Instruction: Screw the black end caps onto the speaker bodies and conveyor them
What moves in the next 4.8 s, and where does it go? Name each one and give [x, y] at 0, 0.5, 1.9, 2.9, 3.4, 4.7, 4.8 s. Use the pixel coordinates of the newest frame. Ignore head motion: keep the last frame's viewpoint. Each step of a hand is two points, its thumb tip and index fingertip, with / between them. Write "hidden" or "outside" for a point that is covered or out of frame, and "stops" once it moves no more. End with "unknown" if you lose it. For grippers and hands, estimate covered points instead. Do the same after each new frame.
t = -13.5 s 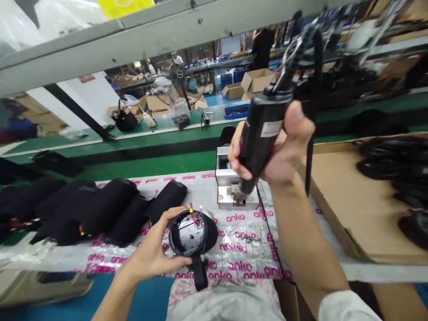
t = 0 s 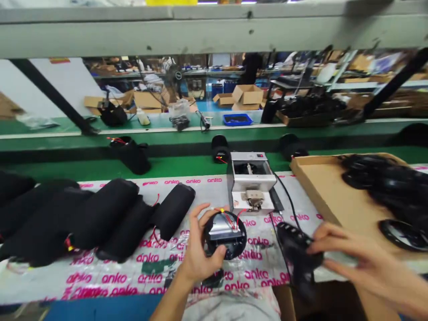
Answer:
black cylindrical speaker body: [224, 236] [226, 233] [229, 240] [229, 242] [229, 241] [236, 241] [237, 241]
black end cap with strap: [342, 230] [254, 244] [256, 243] [256, 243] [256, 243] [271, 211] [271, 208]
left hand: [229, 242]/[209, 205] [221, 205]/[230, 215] [226, 214]/[220, 227] [226, 219]/[229, 221] [226, 253]/[214, 219] [245, 228]/[254, 230] [244, 226]/[253, 227]

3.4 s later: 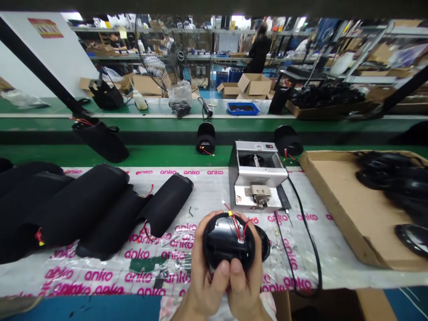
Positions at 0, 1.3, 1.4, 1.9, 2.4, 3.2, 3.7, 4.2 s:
black cylindrical speaker body: [229, 243] [238, 248] [240, 248] [239, 241] [241, 249] [237, 239] [237, 238] [236, 248]
black end cap with strap: [263, 244] [280, 212] [282, 208] [302, 221] [278, 225] [287, 227] [284, 226] [282, 231]
left hand: [224, 259]/[212, 217] [249, 232]/[262, 236] [248, 229]/[260, 232] [249, 230]/[259, 233] [246, 232]/[257, 237] [247, 226]/[251, 240] [251, 226]/[253, 234] [253, 230]/[253, 234]
right hand: [233, 256]/[244, 223] [313, 208]/[270, 192] [312, 208]/[269, 186] [338, 252]/[280, 191] [306, 262]/[269, 196] [314, 286]/[283, 201] [295, 272]/[287, 201] [306, 278]/[283, 201]

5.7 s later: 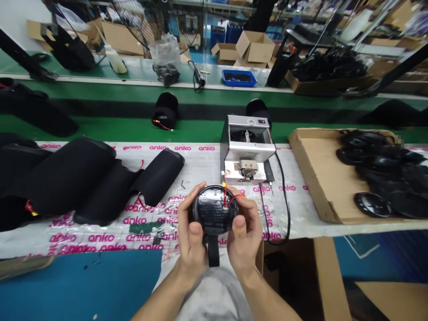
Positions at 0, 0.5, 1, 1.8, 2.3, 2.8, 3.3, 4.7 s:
black cylindrical speaker body: [215, 210] [218, 202] [216, 207] [220, 205] [220, 206] [218, 207] [214, 206] [215, 204]
black end cap with strap: [214, 226] [219, 219] [216, 224] [220, 222] [221, 222] [220, 224] [216, 223] [214, 221]
left hand: [195, 225]/[198, 192] [211, 235]/[199, 190] [207, 231]/[204, 187] [210, 229]/[212, 180] [215, 240]/[215, 179] [198, 196]/[217, 182] [189, 200]/[191, 189] unknown
right hand: [235, 217]/[234, 200] [238, 203]/[235, 192] [234, 209]/[235, 195] [240, 209]/[236, 194] [240, 204]/[236, 192] [240, 209]/[236, 193] [240, 209]/[233, 193] [237, 215]/[233, 201]

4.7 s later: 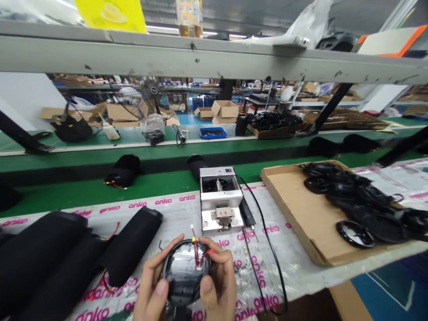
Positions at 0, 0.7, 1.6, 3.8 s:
black electric screwdriver: [247, 212] [247, 212] [272, 181] [184, 236]
black end cap with strap: [184, 295] [179, 298] [182, 307] [185, 303]
right hand: [207, 281]/[208, 261] [223, 255]/[225, 248] [314, 144]/[270, 161] [118, 264]/[150, 301]

